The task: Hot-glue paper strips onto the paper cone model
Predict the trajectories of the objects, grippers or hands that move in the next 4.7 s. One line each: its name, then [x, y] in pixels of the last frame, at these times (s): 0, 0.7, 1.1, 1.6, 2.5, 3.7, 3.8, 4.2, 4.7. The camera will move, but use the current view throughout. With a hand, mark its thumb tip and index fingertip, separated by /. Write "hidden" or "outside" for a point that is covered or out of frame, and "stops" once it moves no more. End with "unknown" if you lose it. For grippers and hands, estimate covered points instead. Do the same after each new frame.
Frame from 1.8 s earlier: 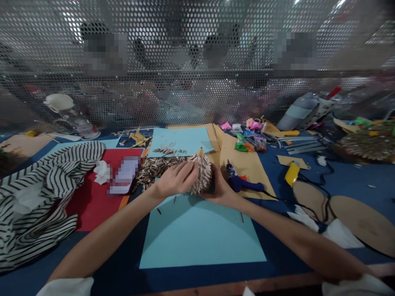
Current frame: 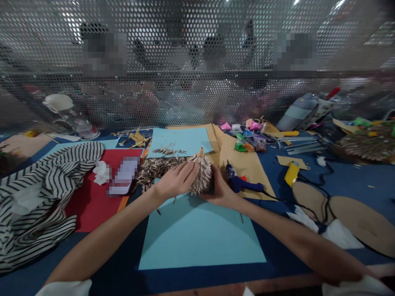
left hand: [194, 173]/[200, 166] [197, 168]/[201, 160] [196, 169]/[203, 161] [195, 169]/[203, 161] [197, 170]/[204, 161] [172, 173]/[178, 170] [165, 167]/[171, 165] [173, 172]/[177, 162] [172, 168]/[173, 161]
right hand: [201, 194]/[207, 163] [202, 195]/[210, 161] [203, 195]/[209, 161] [203, 196]/[209, 162] [205, 193]/[210, 161] [231, 182]/[225, 161] [239, 183]/[233, 163] [244, 186]/[236, 177] [232, 182]/[230, 171]

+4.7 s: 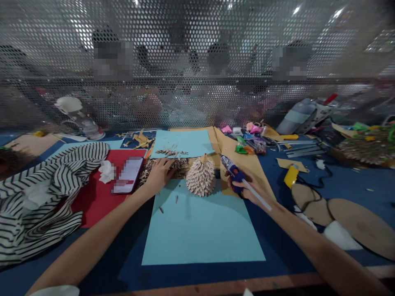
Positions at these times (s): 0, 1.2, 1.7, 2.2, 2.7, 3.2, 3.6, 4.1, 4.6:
left hand: [174, 168]/[176, 162] [167, 157]/[168, 158] [176, 163]/[176, 159] [173, 159]/[174, 158] [170, 159]/[174, 158] [170, 167]/[170, 168] [171, 160]/[169, 161] [172, 160]/[169, 161] [173, 161]/[173, 160]

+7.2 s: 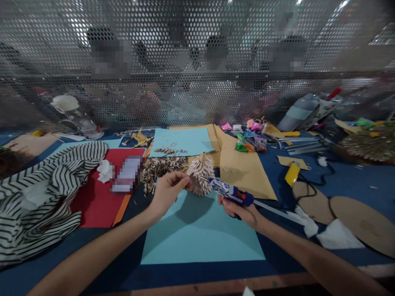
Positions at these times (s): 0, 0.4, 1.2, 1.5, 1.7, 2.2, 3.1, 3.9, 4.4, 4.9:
blue hot glue gun: [232, 193] [232, 195] [232, 195] [231, 195] [231, 195] [243, 186] [243, 178] stops
small brown paper strip: [191, 179] [192, 180] [194, 183] [194, 183] [193, 182] [192, 182] [188, 177] [188, 170] [198, 168] [199, 168]
left hand: [190, 177]/[189, 182] [192, 180]/[190, 185] [193, 181]/[193, 189] [193, 180]/[192, 189] [193, 180]/[192, 188] [191, 181]/[189, 185] [186, 179]/[186, 179] [185, 175]/[189, 174] [197, 181]/[204, 174] [198, 181]/[206, 173]
right hand: [222, 198]/[222, 204] [221, 200]/[221, 205] [221, 199]/[221, 206] [220, 201]/[220, 206] [220, 201]/[221, 207] [231, 189]/[232, 185] [215, 190]/[219, 165] [198, 196]/[208, 165] [197, 200]/[208, 166] [196, 200]/[207, 167]

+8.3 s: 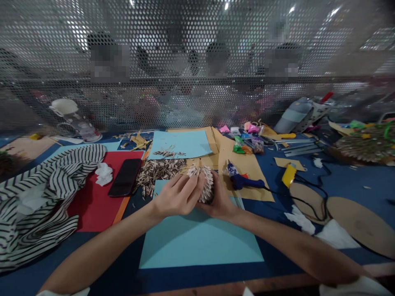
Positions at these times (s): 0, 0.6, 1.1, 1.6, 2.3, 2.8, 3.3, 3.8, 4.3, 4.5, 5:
left hand: [201, 186]/[208, 180] [196, 179]/[199, 173] [197, 178]/[200, 172] [195, 177]/[199, 172] [195, 176]/[202, 169] [192, 177]/[201, 170] [192, 177]/[202, 170] [191, 177]/[202, 171] [192, 178]/[202, 170] [192, 177]/[202, 170] [196, 176]/[202, 167]

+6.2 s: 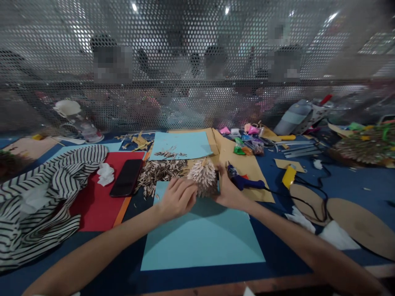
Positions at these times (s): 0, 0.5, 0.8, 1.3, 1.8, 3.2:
blue hot glue gun: [240, 181] [238, 179] [238, 177] [234, 175] stops
left hand: [194, 191]/[198, 189] [190, 201]/[187, 185] [190, 201]/[187, 182] [169, 179]/[170, 174] [164, 172]/[164, 172] [163, 168]/[165, 167]
right hand: [209, 196]/[215, 162] [247, 185]/[240, 174] [245, 183]/[239, 174] [230, 182]/[228, 178] stops

